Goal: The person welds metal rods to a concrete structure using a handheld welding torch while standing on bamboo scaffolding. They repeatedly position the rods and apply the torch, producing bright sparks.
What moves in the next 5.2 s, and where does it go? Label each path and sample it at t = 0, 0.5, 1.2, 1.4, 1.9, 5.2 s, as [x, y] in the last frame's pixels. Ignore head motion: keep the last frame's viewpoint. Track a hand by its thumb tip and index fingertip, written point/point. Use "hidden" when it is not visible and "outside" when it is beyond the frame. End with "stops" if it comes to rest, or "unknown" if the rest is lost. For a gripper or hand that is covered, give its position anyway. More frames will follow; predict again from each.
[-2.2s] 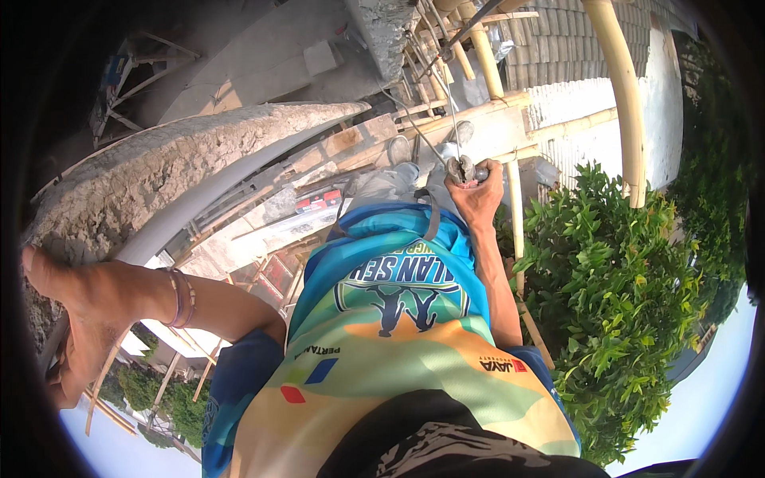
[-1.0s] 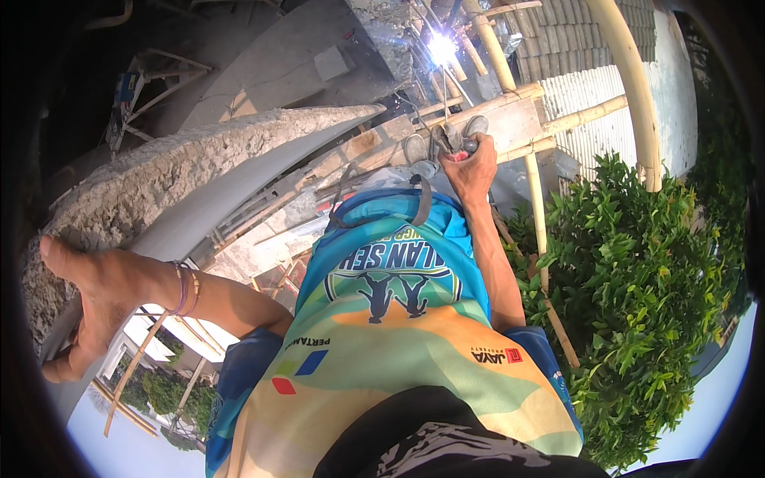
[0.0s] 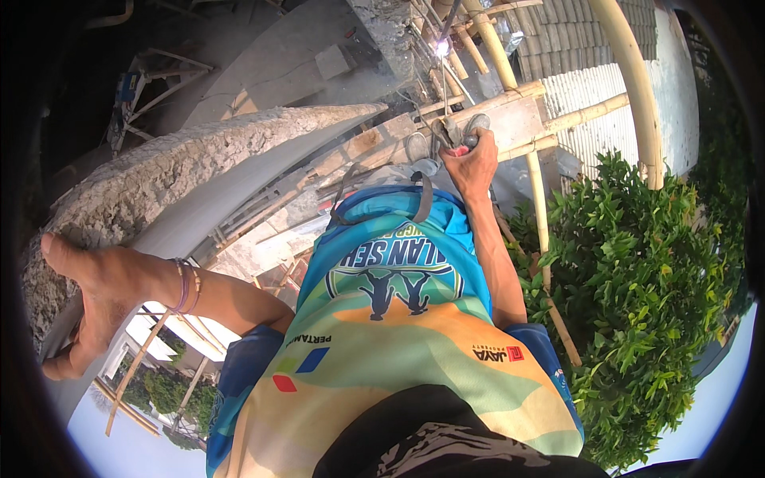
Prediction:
red-handled welding electrode holder: [453, 142] [482, 186] [568, 148] [571, 137] [552, 119] [543, 121]
right hand: [451, 148]/[470, 132] [467, 179]/[494, 172] [553, 142]/[581, 130] [554, 134]/[582, 117] [536, 128]/[553, 103] [524, 125]/[550, 104]

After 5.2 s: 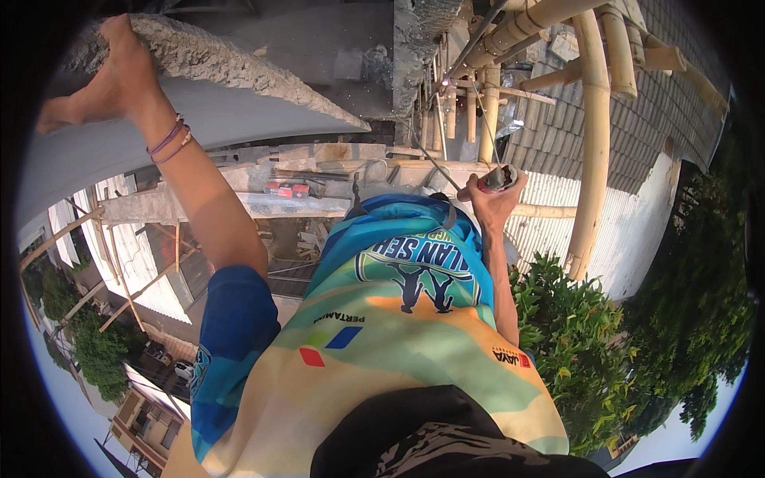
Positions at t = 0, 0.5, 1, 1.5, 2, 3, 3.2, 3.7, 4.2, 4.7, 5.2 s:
red-handled welding electrode holder: [493, 182] [546, 156] [541, 101] [559, 159] [593, 197] [525, 193] [525, 192] [502, 169] [490, 166] stops
thin dark metal rod: [473, 41] hidden hidden hidden hidden [473, 71] [465, 70] [483, 55] stops
right hand: [475, 178]/[505, 171] [533, 159]/[547, 134] [535, 111]/[532, 83] [541, 157]/[561, 146] [597, 188]/[608, 194] [511, 188]/[532, 181] [510, 186]/[532, 179] [487, 168]/[511, 154] [476, 167]/[501, 148] stops

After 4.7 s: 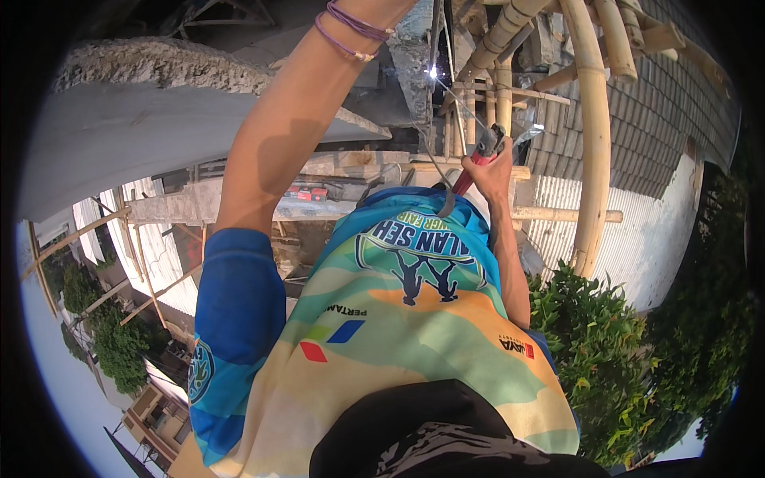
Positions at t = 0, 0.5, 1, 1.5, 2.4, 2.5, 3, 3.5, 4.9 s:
red-handled welding electrode holder: [480, 155] [480, 155] [480, 154] [502, 159] [501, 155] [502, 156] [498, 159] [500, 160] [501, 165]
thin dark metal rod: [435, 33] [434, 35] [437, 31] [431, 32] outside [431, 9] [423, 51] [439, 28] [421, 45]
right hand: [467, 157]/[491, 138] [467, 156]/[491, 137] [466, 156]/[490, 137] [488, 154]/[510, 147] [487, 151]/[512, 142] [487, 152]/[511, 144] [485, 155]/[510, 145] [486, 157]/[513, 147] [487, 160]/[514, 152]

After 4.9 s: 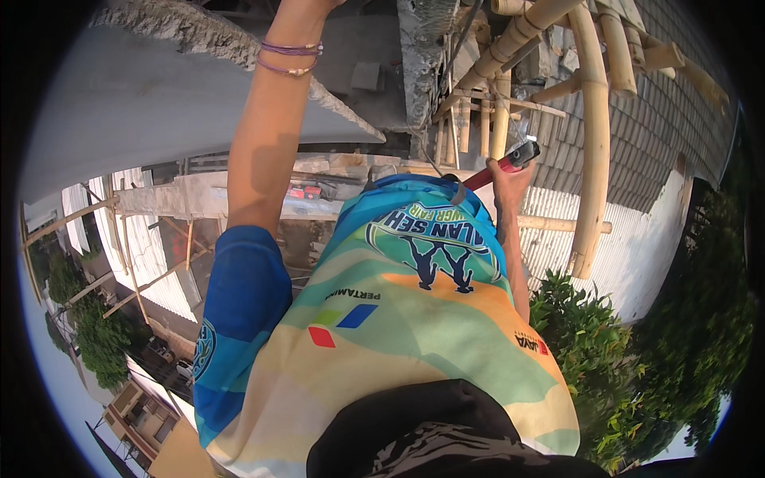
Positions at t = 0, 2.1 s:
red-handled welding electrode holder: [504, 164] [546, 141]
right hand: [492, 159]/[517, 152] [539, 134]/[557, 125]

